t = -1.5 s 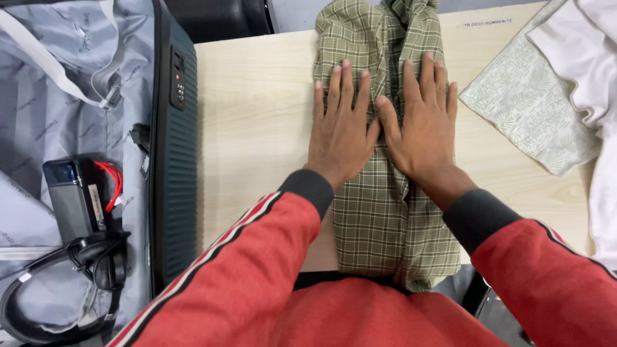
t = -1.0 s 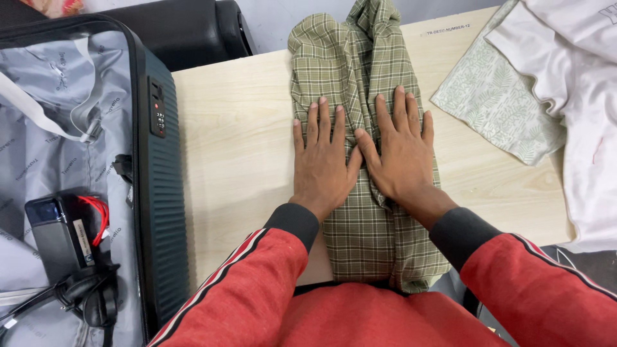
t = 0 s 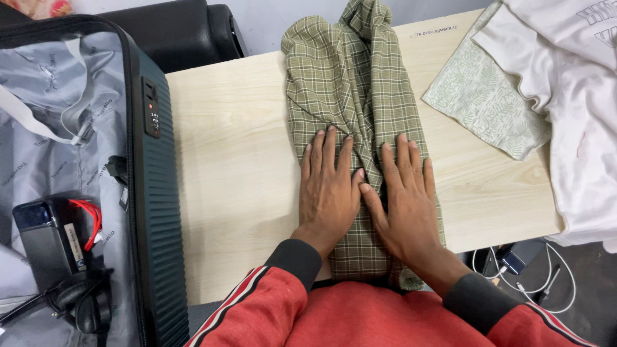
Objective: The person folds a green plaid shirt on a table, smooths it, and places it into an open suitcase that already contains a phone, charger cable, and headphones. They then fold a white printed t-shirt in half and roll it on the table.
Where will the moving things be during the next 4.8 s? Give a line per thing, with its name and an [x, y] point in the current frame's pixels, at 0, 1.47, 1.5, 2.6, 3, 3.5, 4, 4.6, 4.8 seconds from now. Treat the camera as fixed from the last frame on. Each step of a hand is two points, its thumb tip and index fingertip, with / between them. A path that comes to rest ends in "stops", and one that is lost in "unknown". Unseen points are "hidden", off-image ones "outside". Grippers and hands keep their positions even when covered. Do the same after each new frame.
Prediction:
green plaid shirt: [361, 145] [358, 154] [356, 153] [365, 162] [362, 169] [363, 169] [348, 179] [360, 181] [357, 182]
left hand: [361, 171]/[348, 137] [359, 206]/[348, 167] [359, 207]/[348, 166] [322, 151]/[312, 158] [334, 203]/[333, 209] [324, 170]/[318, 182] [335, 214]/[302, 180] [408, 272]/[389, 224] [389, 261]/[382, 230]
right hand: [365, 187]/[389, 145] [378, 211]/[391, 192] [377, 212]/[390, 194] [398, 143]/[401, 143] [400, 173]/[400, 178] [382, 137]/[387, 137] [385, 249]/[414, 219] [421, 276]/[457, 251] [415, 283]/[429, 244]

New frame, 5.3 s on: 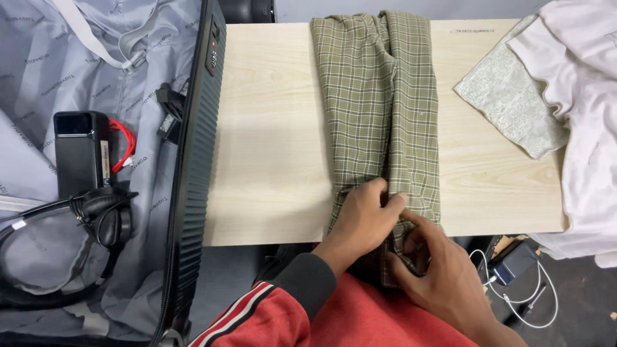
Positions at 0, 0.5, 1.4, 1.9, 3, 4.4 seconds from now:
green plaid shirt: [384, 145] [383, 141] [380, 132] stops
left hand: [410, 193]/[388, 199] [399, 188]/[394, 192] [407, 215]/[389, 192] [399, 236]/[378, 225] [397, 248]/[381, 242] [395, 249]/[383, 241]
right hand: [389, 261]/[403, 209] [411, 282]/[418, 260] [379, 282]/[379, 272] [385, 280]/[388, 284] [390, 206]/[396, 194] [383, 191]/[393, 178]

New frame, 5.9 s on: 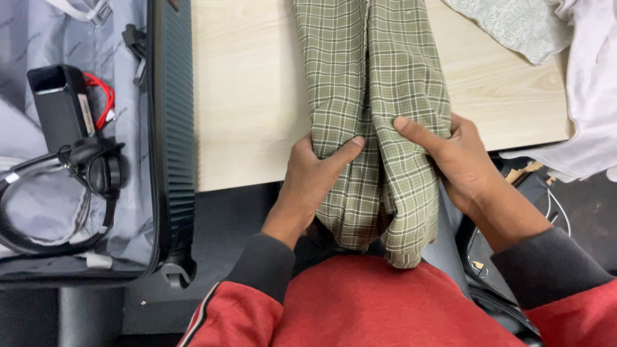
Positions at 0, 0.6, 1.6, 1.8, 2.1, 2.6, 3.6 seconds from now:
green plaid shirt: [376, 106] [372, 164] [362, 180] [357, 185] [361, 184] [372, 142] [361, 124]
left hand: [360, 147]/[352, 146] [366, 258]/[358, 238] [302, 220]/[349, 199] [301, 215]/[369, 195] [343, 233]/[359, 190] [354, 198]/[360, 186] [355, 137]/[336, 129]
right hand: [405, 125]/[400, 119] [390, 238]/[390, 212] [422, 237]/[394, 192] [389, 225]/[378, 186] [387, 233]/[374, 187] [411, 194]/[398, 176] [380, 147]/[379, 124]

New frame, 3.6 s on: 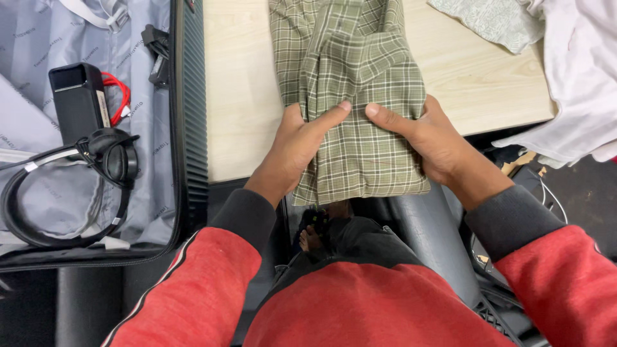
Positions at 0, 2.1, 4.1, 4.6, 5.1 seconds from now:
green plaid shirt: [352, 96] [339, 81] [331, 54] [330, 45] [322, 42]
left hand: [347, 106]/[329, 108] [321, 68]/[330, 77] [236, 11]/[289, 30] outside outside
right hand: [370, 111]/[368, 97] outside outside outside outside

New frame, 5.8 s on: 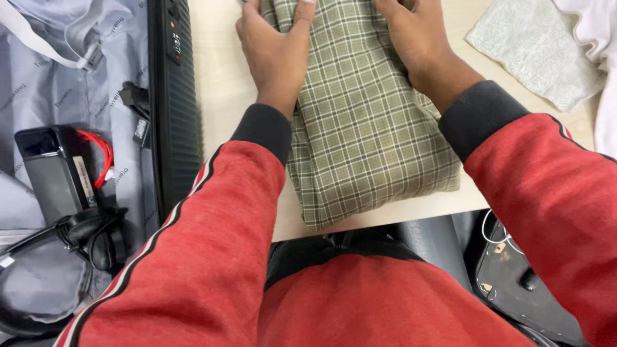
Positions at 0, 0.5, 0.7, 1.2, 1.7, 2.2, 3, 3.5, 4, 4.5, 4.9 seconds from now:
green plaid shirt: [364, 106] [365, 111] [366, 116] [355, 115] [360, 132] [346, 144] [362, 92] [364, 114] [359, 105] [357, 98] [354, 101]
left hand: outside outside/[281, 20] [260, 31]/[257, 43] [259, 128]/[258, 79] [287, 152]/[319, 91] [311, 156]/[314, 131] [288, 102]/[294, 145] [288, 111]/[295, 151] [298, 129]/[300, 75] [372, 104]/[365, 42] [370, 102]/[359, 50]

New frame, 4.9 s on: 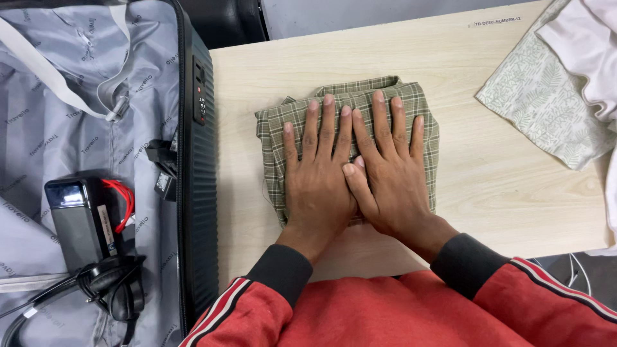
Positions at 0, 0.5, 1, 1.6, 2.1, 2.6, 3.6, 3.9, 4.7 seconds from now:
green plaid shirt: [347, 149] [351, 149] [354, 152] [339, 159] [338, 165] stops
black power bank with red cable: [82, 222] [82, 222] [82, 222] [82, 222] [82, 222] [82, 222] [113, 248] [100, 243] outside
black power adapter: [164, 170] [164, 170] [164, 170] [164, 170] [164, 170] [164, 170] [196, 195] [153, 218] outside
left hand: [360, 156]/[347, 110] [361, 154]/[342, 109] [339, 144]/[276, 113] [314, 149]/[252, 120] [150, 204]/[150, 189] [133, 255]/[54, 254] [151, 249]/[83, 284] [135, 255]/[72, 280] outside
right hand: [350, 166]/[359, 112] [352, 163]/[367, 110] [383, 148]/[437, 111] [358, 147]/[415, 95] [196, 230]/[196, 220] [168, 238]/[137, 190] [224, 204]/[169, 183] [183, 240]/[135, 207] outside

